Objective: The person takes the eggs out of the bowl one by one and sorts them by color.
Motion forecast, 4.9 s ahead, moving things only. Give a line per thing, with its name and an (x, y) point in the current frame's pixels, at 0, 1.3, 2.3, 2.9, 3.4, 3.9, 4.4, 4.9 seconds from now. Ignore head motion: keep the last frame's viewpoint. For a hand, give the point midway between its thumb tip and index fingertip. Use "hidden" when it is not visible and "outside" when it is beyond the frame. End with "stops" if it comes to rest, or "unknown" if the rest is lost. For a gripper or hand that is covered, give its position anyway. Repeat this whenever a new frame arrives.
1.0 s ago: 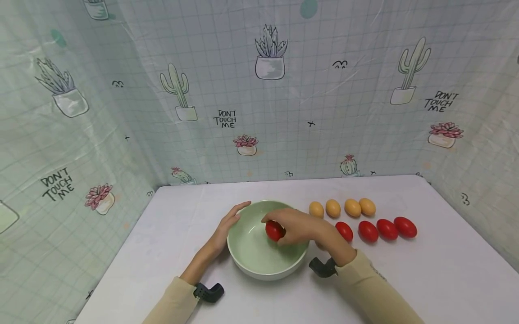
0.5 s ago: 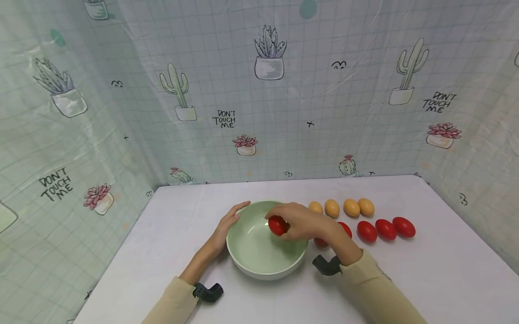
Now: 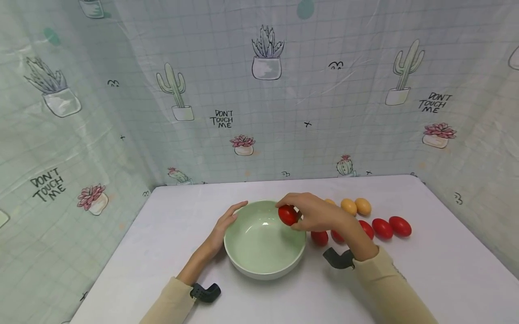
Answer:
red egg: (287, 215) (331, 206) (360, 202) (377, 202) (400, 204) (415, 213) (417, 223) (420, 227)
right hand: (282, 218) (327, 210) (354, 207) (371, 207) (393, 208) (411, 217) (416, 227) (417, 228)

